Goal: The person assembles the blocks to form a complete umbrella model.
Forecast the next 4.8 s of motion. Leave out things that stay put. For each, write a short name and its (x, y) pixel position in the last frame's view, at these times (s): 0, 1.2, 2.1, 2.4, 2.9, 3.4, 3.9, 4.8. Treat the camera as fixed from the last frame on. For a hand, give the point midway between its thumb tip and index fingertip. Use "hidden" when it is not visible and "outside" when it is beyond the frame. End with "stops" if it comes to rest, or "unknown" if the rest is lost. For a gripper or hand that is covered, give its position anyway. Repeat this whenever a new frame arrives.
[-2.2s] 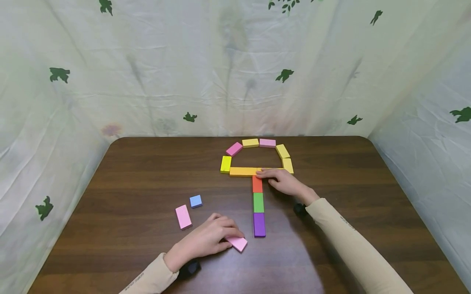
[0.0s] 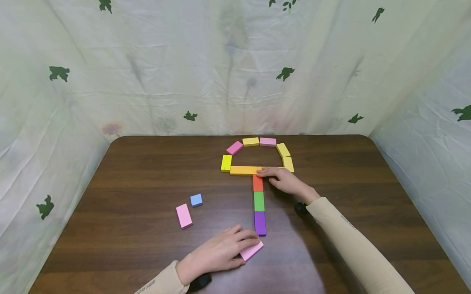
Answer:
light pink rectangular block: (184, 216) hidden (184, 218) (189, 221) (206, 230) (222, 250) (226, 250) (229, 246)
left hand: (245, 250) (200, 223) (183, 222) (188, 226) (204, 235) (221, 255) (225, 254) (230, 253)

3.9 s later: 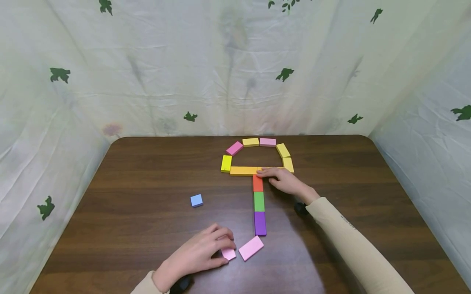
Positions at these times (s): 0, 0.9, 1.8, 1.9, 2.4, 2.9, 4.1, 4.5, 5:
small blue square block: (197, 200) (197, 200) (197, 200) (197, 200) (197, 201) (201, 206) (217, 226) stops
left hand: (225, 254) (230, 253) (221, 234) (215, 226) (194, 206) (197, 209) (214, 229) stops

